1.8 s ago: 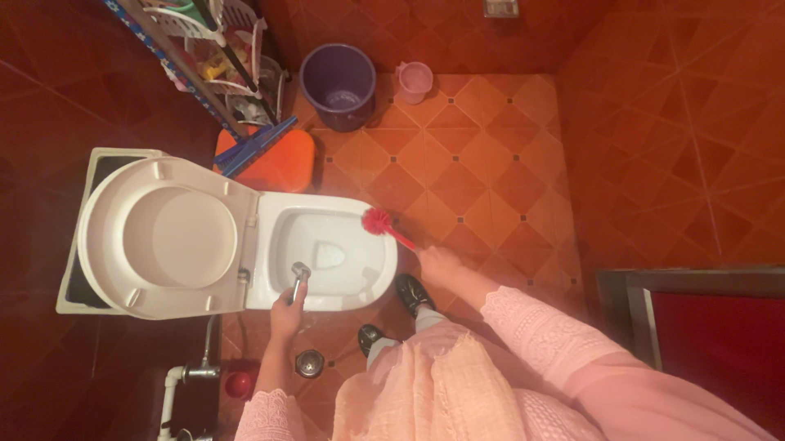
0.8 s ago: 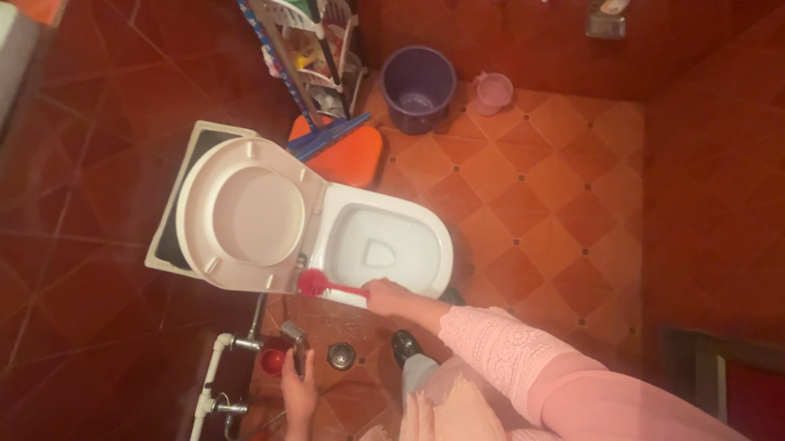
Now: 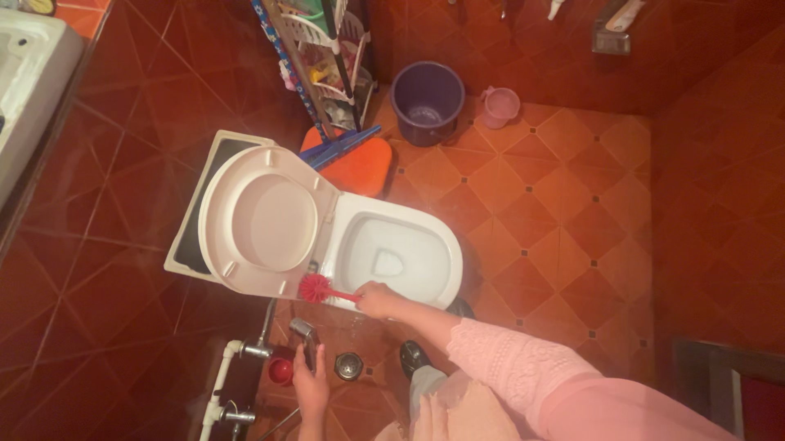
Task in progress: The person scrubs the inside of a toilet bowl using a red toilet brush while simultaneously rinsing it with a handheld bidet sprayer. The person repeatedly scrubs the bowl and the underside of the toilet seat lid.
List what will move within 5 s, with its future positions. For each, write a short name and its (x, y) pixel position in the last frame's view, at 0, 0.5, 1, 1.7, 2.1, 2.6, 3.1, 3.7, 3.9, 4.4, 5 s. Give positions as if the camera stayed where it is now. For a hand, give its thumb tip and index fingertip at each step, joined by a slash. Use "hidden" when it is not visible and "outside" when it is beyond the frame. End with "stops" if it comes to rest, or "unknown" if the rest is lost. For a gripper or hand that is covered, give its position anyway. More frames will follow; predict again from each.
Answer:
red toilet brush: (336, 294) (309, 300) (305, 183) (302, 246) (325, 213) (323, 275) (299, 298) (264, 308) (247, 331) (248, 334) (319, 311)
chrome handheld bidet sprayer: (308, 342) (298, 350) (274, 325) (264, 328) (266, 331) (271, 329) (293, 372) (284, 376) (277, 404) (289, 419) (332, 398)
white toilet seat ring: (269, 222) (269, 222) (269, 222) (269, 222) (269, 222) (269, 222) (269, 222) (269, 222) (281, 231) (297, 219) (391, 258)
left hand: (321, 347)/(302, 342) (313, 350)/(301, 349) (291, 327)/(277, 325) (280, 326)/(270, 328) (282, 326)/(271, 327) (298, 318)/(288, 321) (321, 346)/(315, 361) (306, 366)/(291, 360) (298, 383)/(280, 378) (305, 400)/(285, 393) (347, 393)/(330, 377)
right hand: (361, 304)/(354, 301) (357, 313)/(345, 301) (348, 213)/(336, 198) (354, 283)/(345, 264) (368, 251)/(358, 235) (339, 317)/(332, 322) (324, 408)/(309, 379) (292, 200)/(292, 197) (265, 192)/(230, 178) (274, 207)/(259, 199) (455, 265)/(454, 263)

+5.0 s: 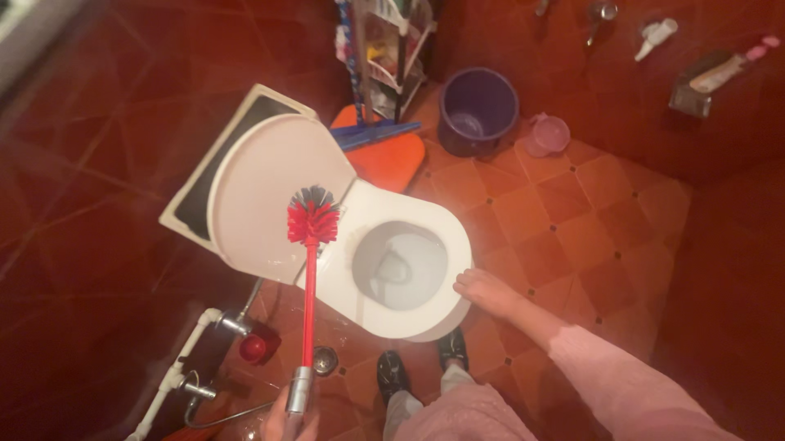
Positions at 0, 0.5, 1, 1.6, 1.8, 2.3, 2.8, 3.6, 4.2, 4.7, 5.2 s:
red toilet brush: (309, 300) (338, 299) (361, 292) (411, 292) (440, 294) (460, 306) (460, 317) (422, 326) (406, 329) (412, 301) (371, 258)
chrome handheld bidet sprayer: (298, 399) (320, 378) (353, 321) (321, 306) (320, 314) (340, 355) (353, 355) (373, 342) (374, 328) (362, 316) (333, 304)
left hand: (315, 398)/(302, 375) (339, 380)/(328, 360) (366, 332)/(358, 331) (334, 308)/(322, 306) (327, 313)/(321, 310) (347, 362)/(338, 354) (362, 361)/(358, 351) (380, 349)/(372, 344) (380, 334)/(373, 326) (370, 318)/(362, 316) (338, 309)/(332, 303)
right hand: (465, 292)/(464, 290) (463, 299)/(460, 299) (366, 397)/(348, 370) (424, 334)/(421, 326) (447, 337)/(444, 331) (471, 351)/(467, 349) (470, 364)/(466, 363) (440, 369)/(439, 366) (437, 374)/(430, 362) (432, 340)/(431, 324) (393, 297)/(383, 276)

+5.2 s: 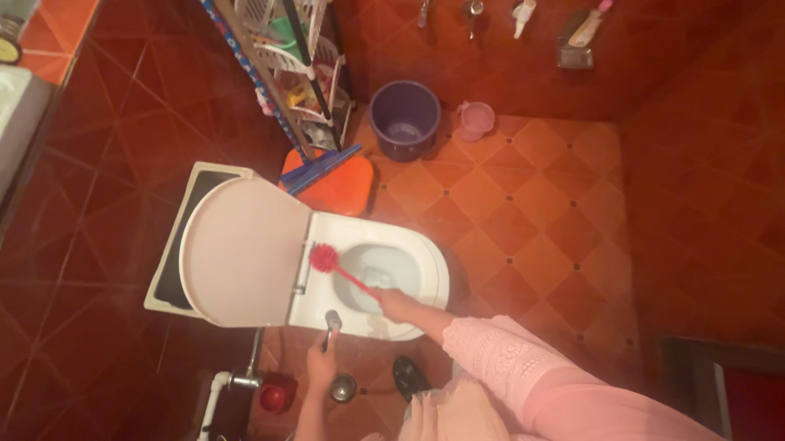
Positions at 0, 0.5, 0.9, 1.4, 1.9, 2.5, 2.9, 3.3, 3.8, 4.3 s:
red toilet brush: (351, 278) (371, 249) (358, 317) (455, 314) (395, 291) (347, 293) (333, 284) (311, 274) (286, 315) (269, 314)
chrome handheld bidet sprayer: (330, 330) (319, 342) (316, 343) (332, 334) (317, 326) (275, 305) (264, 291) (276, 293) (256, 333) (249, 338)
left hand: (335, 331)/(330, 329) (325, 343)/(322, 343) (321, 346)/(320, 344) (339, 336)/(333, 332) (302, 326)/(315, 333) (292, 311)/(274, 314) (281, 292)/(265, 299) (290, 294)/(276, 296) (269, 332)/(259, 330) (258, 342)/(248, 339)
right hand: (381, 304)/(367, 290) (391, 277)/(379, 257) (398, 343)/(380, 332) (475, 350)/(467, 332) (441, 325)/(417, 302) (393, 321)/(371, 301) (380, 313)/(360, 294) (351, 304)/(336, 294) (338, 352)/(318, 331) (327, 351)/(302, 330)

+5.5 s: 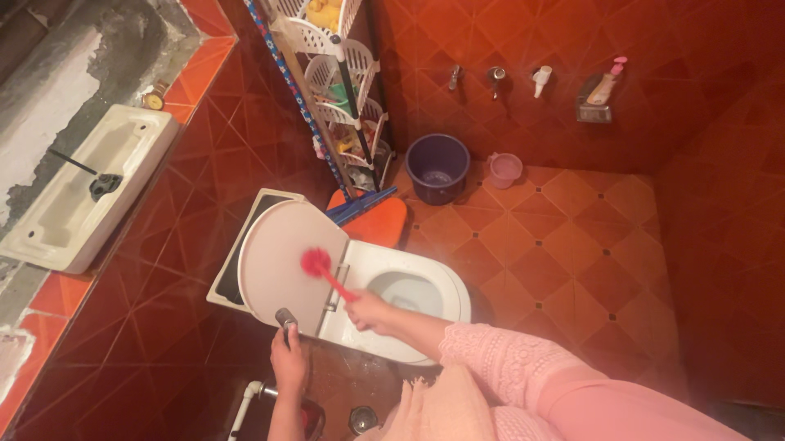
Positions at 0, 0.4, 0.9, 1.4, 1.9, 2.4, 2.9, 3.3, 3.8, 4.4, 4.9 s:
red toilet brush: (335, 284) (314, 261) (349, 289) (337, 291) (343, 301) (347, 280) (360, 295) (372, 278) (376, 278) (384, 271) (419, 253)
chrome handheld bidet sprayer: (286, 326) (284, 321) (291, 315) (291, 300) (315, 276) (338, 276) (340, 284) (332, 293) (299, 287) (315, 309) (338, 276)
left hand: (292, 327)/(285, 326) (287, 325)/(290, 328) (278, 319)/(296, 326) (296, 287)/(298, 305) (317, 273)/(329, 274) (345, 284)/(349, 295) (354, 296)/(345, 288) (342, 302)/(333, 304) (307, 296)/(307, 299) (316, 309)/(325, 313) (336, 277)/(344, 283)
right hand: (345, 306)/(342, 304) (327, 296)/(319, 286) (359, 313)/(358, 309) (353, 337)/(345, 305) (344, 342)/(343, 331) (349, 330)/(346, 323) (366, 331)/(356, 326) (374, 321)/(368, 315) (378, 316)/(372, 310) (386, 307)/(380, 303) (419, 287)/(412, 282)

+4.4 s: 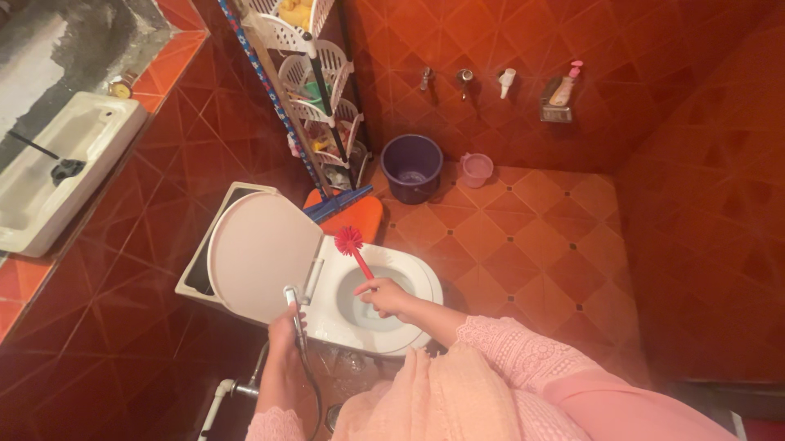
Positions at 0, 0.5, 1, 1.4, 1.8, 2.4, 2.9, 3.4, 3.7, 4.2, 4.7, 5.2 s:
red toilet brush: (362, 263) (396, 246) (409, 277) (402, 282) (399, 287) (402, 288) (406, 286) (418, 279) (431, 269) (454, 264) (445, 276) (426, 285)
chrome handheld bidet sprayer: (292, 304) (315, 270) (367, 268) (367, 287) (362, 281) (364, 282) (365, 288) (357, 295) (359, 281) (392, 281) (404, 321) (334, 329)
left hand: (293, 303)/(302, 308) (313, 271)/(322, 278) (364, 272)/(369, 281) (366, 290)/(369, 298) (362, 285)/(364, 294) (365, 285)/(367, 292) (365, 289)/(367, 298) (359, 295)/(359, 307) (361, 283)/(362, 291) (390, 284)/(393, 294) (399, 326)/(401, 330) (340, 325)/(335, 330)
right hand: (363, 298)/(357, 295) (396, 279)/(389, 275) (435, 297)/(418, 299) (430, 305)/(411, 307) (429, 307)/(411, 311) (429, 307)/(414, 310) (435, 306)/(418, 309) (443, 299)/(427, 300) (456, 291)/(442, 292) (474, 287)/(460, 286) (465, 298)/(453, 299) (448, 305)/(434, 306)

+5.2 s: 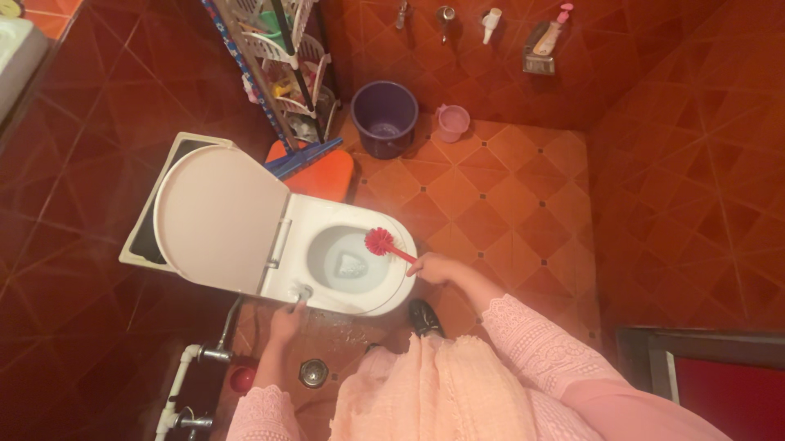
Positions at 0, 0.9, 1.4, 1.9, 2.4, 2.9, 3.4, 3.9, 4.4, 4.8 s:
red toilet brush: (397, 252) (391, 252) (377, 261) (368, 277) (366, 284) (345, 258) (365, 288) (377, 281) (350, 265) (336, 256)
chrome handheld bidet sprayer: (300, 300) (317, 274) (333, 269) (333, 275) (332, 273) (317, 294) (324, 299) (327, 303) (323, 309) (315, 314)
left hand: (307, 296)/(302, 301) (320, 276)/(320, 283) (334, 271)/(333, 277) (334, 277)/(333, 280) (335, 274)/(336, 281) (320, 298)/(319, 302) (328, 303)/(332, 309) (331, 309)/(333, 314) (328, 312)/(331, 318) (320, 312)/(323, 317)
right hand: (420, 273)/(406, 274) (419, 275)/(403, 277) (408, 286)/(391, 288) (399, 298)/(381, 302) (386, 300)/(378, 284) (356, 278)/(349, 276) (379, 301)/(379, 303) (384, 297)/(383, 296) (378, 282)/(369, 278) (367, 282)/(355, 269)

